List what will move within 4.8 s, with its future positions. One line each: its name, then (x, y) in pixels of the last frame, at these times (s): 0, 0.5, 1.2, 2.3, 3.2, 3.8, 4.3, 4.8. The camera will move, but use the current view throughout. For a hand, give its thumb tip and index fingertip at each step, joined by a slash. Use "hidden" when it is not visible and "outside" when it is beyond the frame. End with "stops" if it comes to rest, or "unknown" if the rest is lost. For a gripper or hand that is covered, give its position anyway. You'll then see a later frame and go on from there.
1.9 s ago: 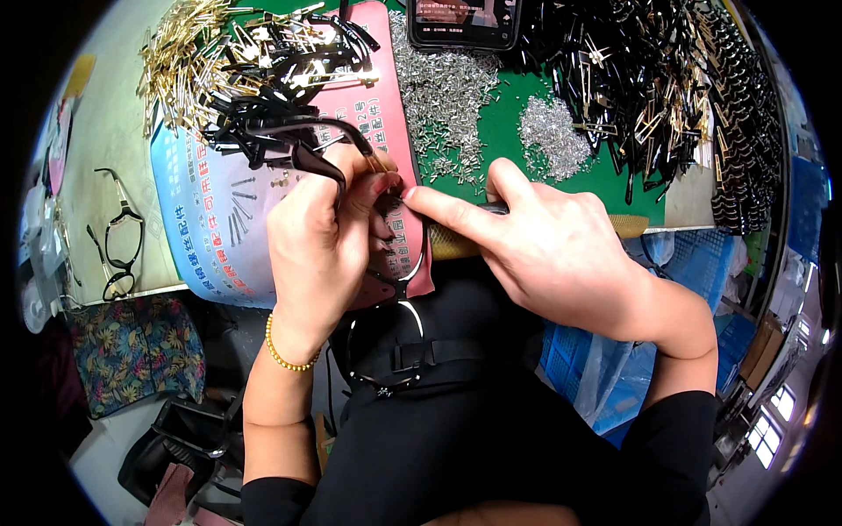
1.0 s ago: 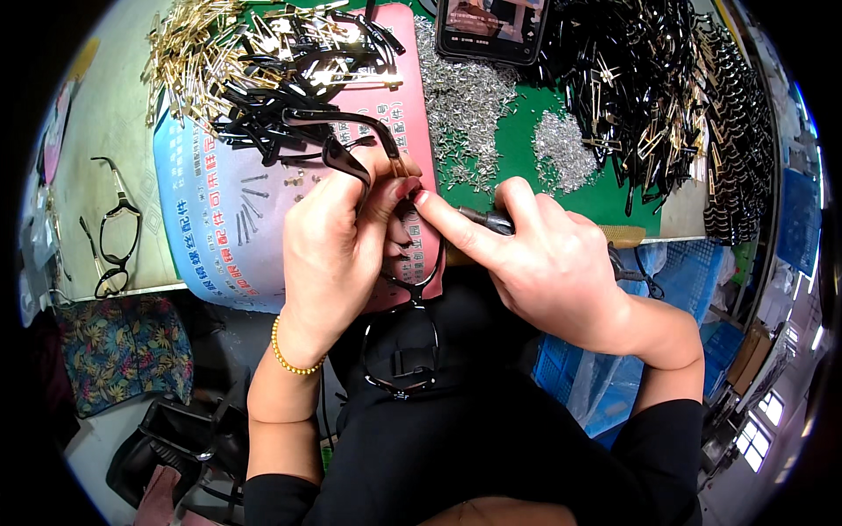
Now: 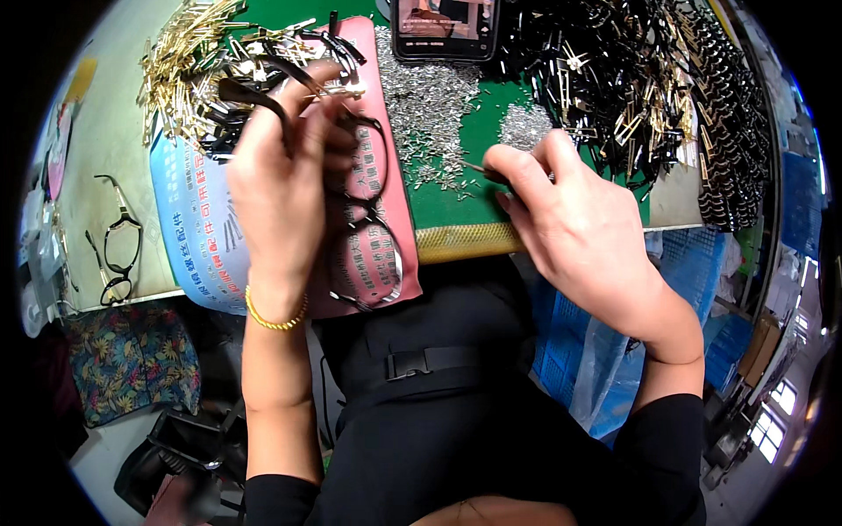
electric screwdriver: (503, 176) (541, 206) (502, 235) (589, 230) (509, 212) (527, 248) (526, 235) (653, 107)
black eyeglass frame: (367, 210) (354, 203) (360, 152) (359, 150) (356, 139) (105, 282) (110, 270) (116, 256)
black and gold temple arm: (289, 70) (246, 65) (286, 36) (217, 51) (214, 16) hidden hidden hidden
black and gold temple arm: (267, 103) (200, 256) (321, 335) hidden (275, 323) hidden hidden hidden
left hand: (317, 102)/(323, 81) (226, 235)/(221, 206) (363, 271)/(350, 273) (341, 262)/(353, 249) (392, 262)/(381, 243) (136, 222)/(118, 220) (142, 98)/(148, 77) (120, 126)/(118, 125)
right hand: (517, 195)/(492, 156) (520, 221)/(487, 182) (496, 261)/(431, 218) (461, 259)/(398, 232) (468, 221)/(455, 200) (531, 214)/(500, 214) (497, 244)/(484, 231) (639, 106)/(649, 116)

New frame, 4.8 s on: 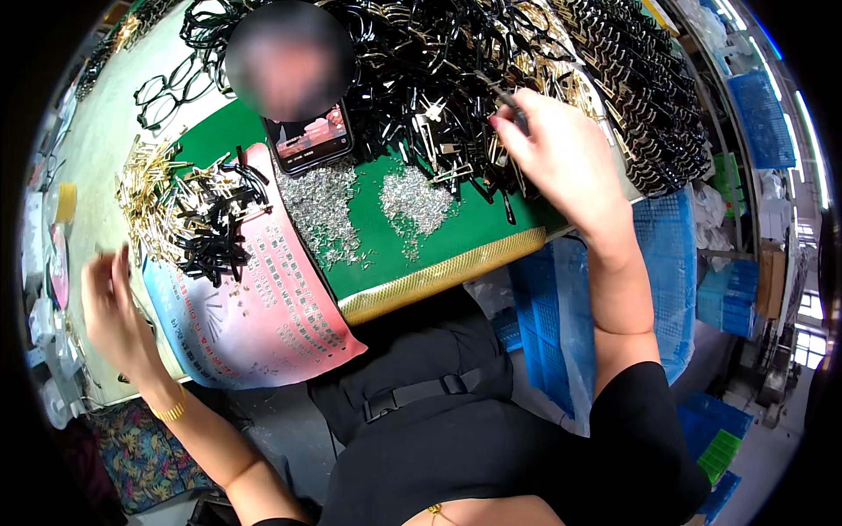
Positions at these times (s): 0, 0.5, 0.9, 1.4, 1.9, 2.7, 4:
electric screwdriver: (518, 114) (520, 121) (472, 282) (458, 301) (453, 329) (486, 244) (484, 328)
black and gold temple arm: hidden hidden (427, 304) (400, 319) (407, 336) (343, 240) (393, 240)
left hand: (115, 257)/(112, 255) (256, 315)/(250, 287) (364, 314)/(369, 275) (376, 340)/(392, 305) (394, 345)/(401, 303) (353, 296)/(340, 266) (379, 289)/(371, 265)
right hand: (501, 122)/(520, 125) (494, 118)/(511, 122) (432, 312)/(435, 285) (416, 327)/(426, 306) (423, 348)/(436, 326) (471, 268)/(433, 248) (422, 300)/(408, 273)

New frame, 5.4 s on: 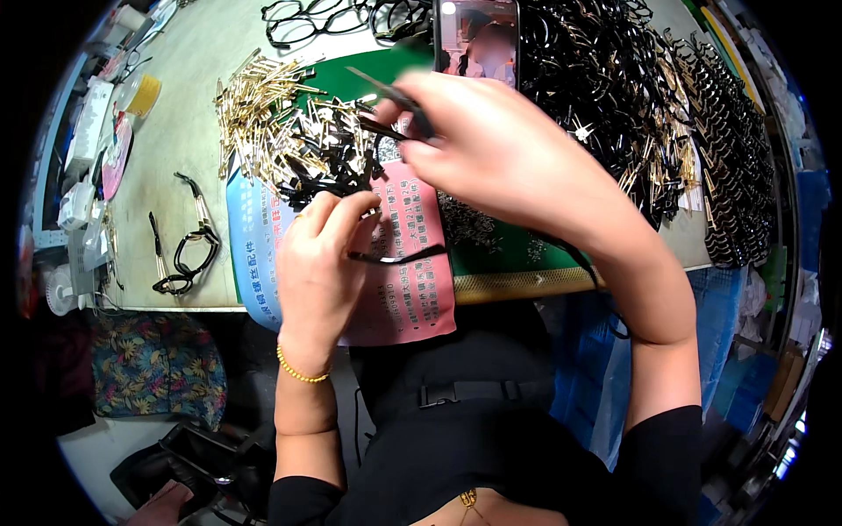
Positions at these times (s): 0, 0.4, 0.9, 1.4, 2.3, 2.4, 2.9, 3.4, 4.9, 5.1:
electric screwdriver: (418, 118) (636, 258) (622, 265) (592, 274) (608, 273) (605, 274) (597, 276) (599, 257) (564, 300) (554, 299)
black and gold temple arm: (392, 259) (322, 249) (396, 316) (471, 380) (486, 382) (482, 379) (486, 382) (473, 347) (500, 308) (501, 308)
black and gold temple arm: (382, 129) (604, 249) (597, 261) (579, 274) (597, 265) (590, 267) (579, 274) (466, 227) (491, 218) (492, 219)
left hand: (368, 222)/(375, 205) (322, 185)/(331, 169) (385, 260)/(392, 250) (494, 315)/(503, 297) (508, 321)/(516, 302) (505, 318)/(513, 301) (506, 315)/(516, 301) (489, 279)/(488, 275) (477, 273)/(479, 257) (478, 273)/(477, 253)
right hand: (418, 148)/(423, 128) (604, 250)/(612, 244) (584, 267)/(591, 263) (541, 284)/(544, 279) (557, 278)/(560, 273) (556, 275)/(558, 271) (547, 283)/(556, 282) (577, 277)/(560, 245) (538, 284)/(511, 243) (535, 300)/(502, 252)

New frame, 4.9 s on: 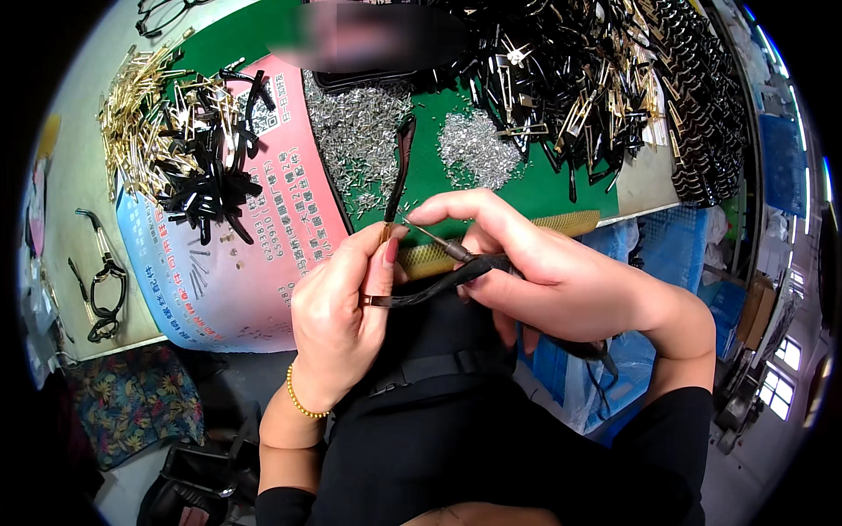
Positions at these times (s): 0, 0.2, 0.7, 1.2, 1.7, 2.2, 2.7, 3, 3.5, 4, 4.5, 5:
electric screwdriver: (507, 279) (494, 277) (493, 286) (632, 29) (440, 305) (495, 215) (474, 215) (475, 232) (426, 236) (425, 235) (425, 225) (421, 227)
black eyeglass frame: hidden hidden hidden hidden (353, 270) (318, 252) (321, 254) (355, 313) (354, 314) (356, 315) (350, 314) (347, 318)
black and gold temple arm: (428, 291) (429, 290) (354, 314) (141, 279) (309, 291) (195, 318) (199, 183) (288, 191) (303, 194) (349, 196) (309, 186) (343, 201)
black and gold temple arm: (400, 178) (402, 178) (254, 191) (135, 218) (246, 194) (138, 218) (151, 149) (231, 188) (237, 205) (239, 189) (241, 174) (289, 255)
left hand: (392, 250)/(391, 230) (393, 251)/(388, 226) (321, 247)/(324, 226) (172, 227)/(180, 190) (281, 248)/(287, 216) (224, 234)/(231, 201) (235, 176)/(239, 147) (293, 222)/(303, 205) (303, 221)/(312, 211) (304, 234)/(315, 218) (308, 220)/(311, 208) (311, 236)/(320, 214)
right hand: (469, 261)/(427, 209) (467, 283)/(418, 221) (477, 289)/(463, 207) (607, 6)/(615, 27) (420, 316)/(426, 285) (490, 237)/(433, 196) (485, 236)/(410, 194) (461, 260)/(385, 221) (441, 256)/(366, 235) (435, 258)/(365, 236) (422, 247)/(350, 222) (423, 249)/(346, 221)

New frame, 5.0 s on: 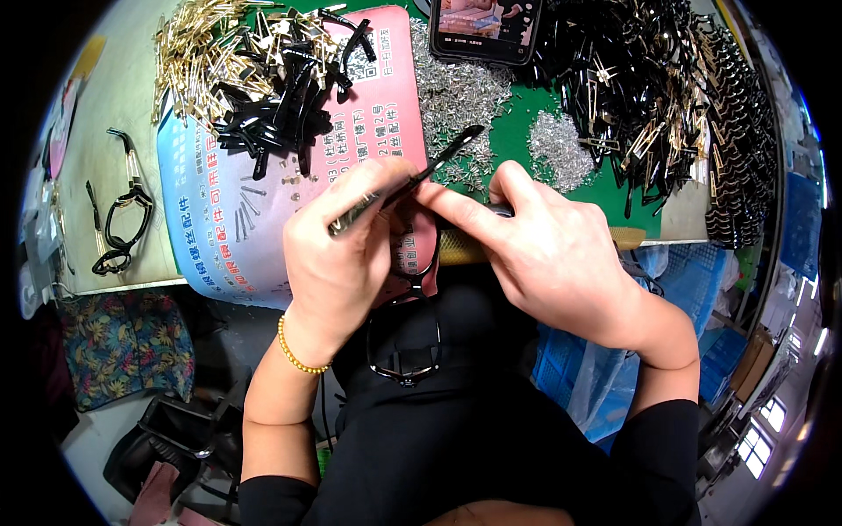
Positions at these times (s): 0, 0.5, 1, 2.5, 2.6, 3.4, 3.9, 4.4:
electric screwdriver: (503, 210) (506, 197) (550, 244) (610, 251) (610, 250) (608, 246) stops
black eyeglass frame: (414, 287) (410, 286) (389, 164) (385, 150) (385, 150) (377, 151) (381, 148) (388, 146)
black and gold temple arm: (428, 168) (417, 151) hidden (317, 345) (319, 346) (343, 349) (359, 351) (294, 276)
black and gold temple arm: (362, 210) (361, 117) outside (260, 26) (260, 26) (310, 60) (239, 64) (225, 52)
left hand: (384, 198)/(403, 176) (402, 183)/(401, 177) (301, 70)/(291, 17) (384, 274)/(374, 268) (384, 274)/(375, 269) (372, 270)/(375, 257) (399, 266)/(390, 259) (370, 260)/(368, 251)
right hand: (496, 232)/(431, 189) (468, 215)/(445, 164) (534, 249)/(519, 190) (495, 269)/(420, 233) (494, 269)/(420, 235) (493, 274)/(420, 236) (492, 274)/(418, 236) (485, 270)/(416, 236)

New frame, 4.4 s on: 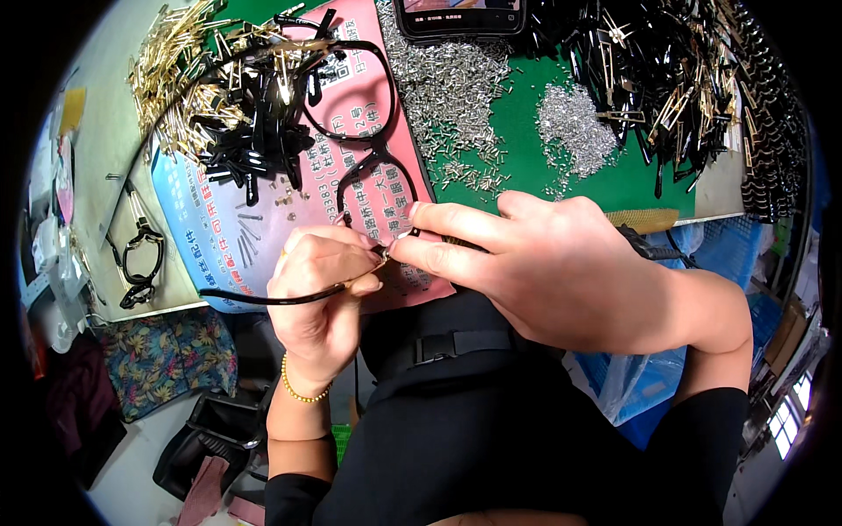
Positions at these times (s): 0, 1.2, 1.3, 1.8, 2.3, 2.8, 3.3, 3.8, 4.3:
electric screwdriver: (631, 239) (490, 255) (564, 236) (573, 252) (573, 233) (663, 50) (750, 207) (697, 235) (658, 249)
black eyeglass frame: (379, 147) (372, 153) (386, 164) (132, 285) (134, 266) stops
black and gold temple arm: (300, 299) (335, 339) (325, 335) hidden hidden hidden hidden hidden hidden
black and gold temple arm: (171, 105) (265, 85) outside hidden hidden hidden hidden hidden hidden
black and gold temple arm: hidden hidden hidden hidden hidden hidden (652, 186) (599, 200) (552, 224)
left hand: (377, 269)/(369, 266) (377, 255)/(380, 247) (422, 306)/(428, 307) (158, 228)/(145, 227) (167, 106)/(159, 123) (150, 124)/(154, 143) (381, 239)/(401, 188) (509, 255)/(531, 195) (491, 262)/(519, 217)
right hand: (501, 268)/(420, 242) (485, 270)/(473, 225) (515, 249)/(498, 220) (563, 210)/(532, 199) (527, 236)/(512, 228) (657, 57)/(673, 67) (690, 172)/(700, 168) (651, 202)/(665, 192) (595, 240)/(610, 213)

